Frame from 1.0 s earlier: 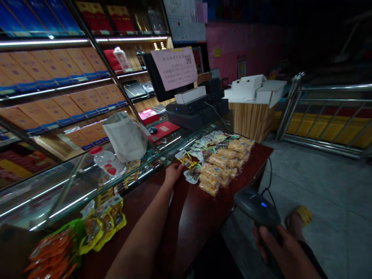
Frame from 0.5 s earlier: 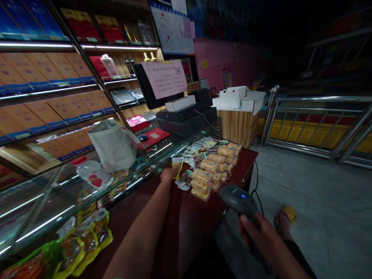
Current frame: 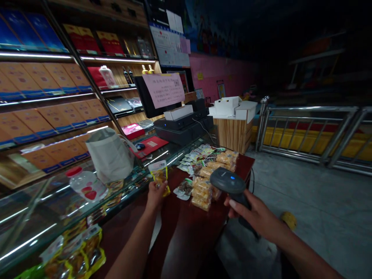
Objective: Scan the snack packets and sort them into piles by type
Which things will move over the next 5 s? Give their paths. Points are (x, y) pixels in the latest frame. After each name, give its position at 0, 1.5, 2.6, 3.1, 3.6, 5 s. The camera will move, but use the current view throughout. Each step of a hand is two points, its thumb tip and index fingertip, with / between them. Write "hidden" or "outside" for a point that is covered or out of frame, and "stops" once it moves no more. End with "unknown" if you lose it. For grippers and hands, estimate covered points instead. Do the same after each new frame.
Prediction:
black barcode scanner: (230, 186) (196, 193) (190, 209) (195, 204) (222, 179) (183, 174)
yellow-edged snack packet: hidden (173, 200) (105, 240) (112, 236) stops
clear green-striped snack packet: (185, 188) (185, 188) (185, 188) (185, 188) (185, 188) (164, 195)
right hand: (229, 200)/(227, 200) (194, 202)/(199, 212) (189, 221)/(194, 231) (194, 215)/(197, 224) (220, 189)/(222, 200) (184, 186)/(187, 188)

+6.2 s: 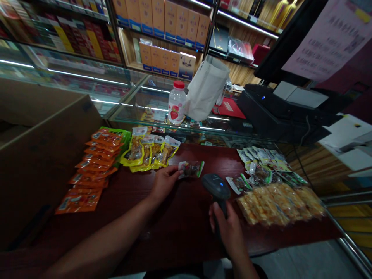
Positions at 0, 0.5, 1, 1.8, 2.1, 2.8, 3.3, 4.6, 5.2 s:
black barcode scanner: (217, 190) (217, 191) (220, 194) (236, 198) (237, 199) (241, 203) (313, 228) (266, 197) (230, 184)
clear green-striped snack packet: (191, 169) (192, 171) (198, 174) (146, 202) (151, 202) (144, 187) (159, 203) stops
clear green-striped snack packet: (238, 184) (238, 184) (238, 184) (238, 184) (238, 184) (238, 184) (238, 184) (214, 174) (206, 165)
left hand: (183, 171)/(184, 169) (183, 171)/(185, 172) (184, 172)/(184, 176) (129, 191)/(126, 188) (149, 207)/(147, 189) (127, 192)/(139, 177) (230, 179)/(223, 175) (208, 175)/(200, 171) (201, 167)/(192, 165)
right hand: (214, 202)/(212, 210) (214, 203)/(213, 212) (217, 206)/(214, 214) (235, 210)/(227, 207) (236, 211)/(228, 209) (241, 216)/(232, 213) (302, 239)/(286, 232) (261, 211)/(251, 212) (232, 196)/(225, 199)

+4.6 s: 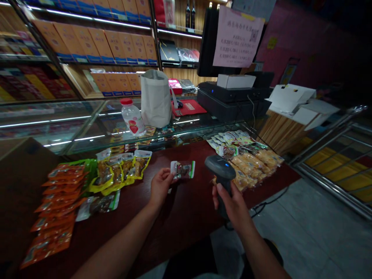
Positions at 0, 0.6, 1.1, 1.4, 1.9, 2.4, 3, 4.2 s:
black barcode scanner: (221, 170) (197, 172) (198, 172) (199, 172) (201, 173) (201, 174) (202, 174) (325, 217)
clear green-striped snack packet: (183, 170) (176, 165) (176, 164) (177, 164) (167, 176) (103, 208) (113, 203) (118, 193)
left hand: (178, 172)/(172, 172) (171, 168)/(164, 170) (171, 168)/(164, 169) (170, 169)/(165, 170) (158, 180)/(151, 182) (97, 212)/(84, 211) (112, 212)/(109, 205) (223, 146)/(218, 147)
right hand: (217, 183)/(215, 188) (198, 182)/(197, 187) (200, 181)/(197, 184) (201, 181)/(197, 183) (204, 181)/(201, 186) (203, 182)/(200, 186) (204, 182)/(200, 186) (316, 228)/(299, 220)

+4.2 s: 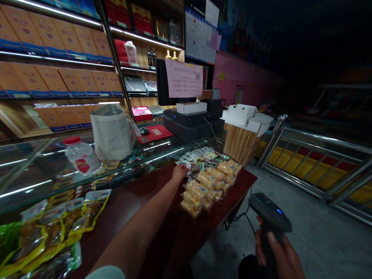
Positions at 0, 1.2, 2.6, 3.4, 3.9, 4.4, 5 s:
black barcode scanner: (270, 216) (174, 182) (177, 187) (169, 213) (168, 215) (174, 216) (237, 191)
clear green-striped snack packet: (192, 167) (159, 173) (163, 176) (102, 227) outside outside outside
left hand: (191, 167)/(187, 169) (146, 181)/(147, 182) (151, 184)/(150, 185) (72, 253)/(59, 262) outside outside (186, 177)/(183, 184)
right hand: (265, 229)/(256, 226) (175, 191)/(176, 200) (176, 197)/(178, 206) (169, 226)/(174, 237) (168, 227)/(170, 234) (175, 229)/(179, 239) (234, 201)/(226, 212)

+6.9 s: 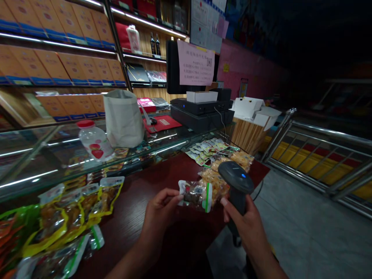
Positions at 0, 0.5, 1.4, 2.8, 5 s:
black barcode scanner: (236, 181) (203, 189) (195, 194) (198, 199) hidden
clear green-striped snack packet: (195, 195) (174, 181) (171, 182) (173, 184) hidden
left hand: (185, 197)/(181, 198) (166, 189)/(162, 190) (165, 188)/(159, 189) (165, 191)/(161, 191) (216, 159)/(217, 157)
right hand: (221, 197)/(225, 197) (200, 204)/(202, 212) (196, 205)/(196, 211) (201, 210)/(198, 217) unknown

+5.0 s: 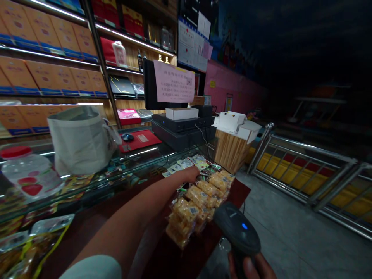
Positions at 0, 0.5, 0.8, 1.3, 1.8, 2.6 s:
black barcode scanner: hidden hidden hidden (189, 218) (172, 218) (183, 227)
clear green-striped snack packet: (199, 176) (197, 176) (186, 180) (147, 225) (128, 266) (113, 237)
left hand: (197, 182)/(198, 180) (194, 183)/(195, 182) (182, 181)/(183, 183) (136, 230)/(136, 233) outside/(115, 250) (102, 249)/(108, 244)

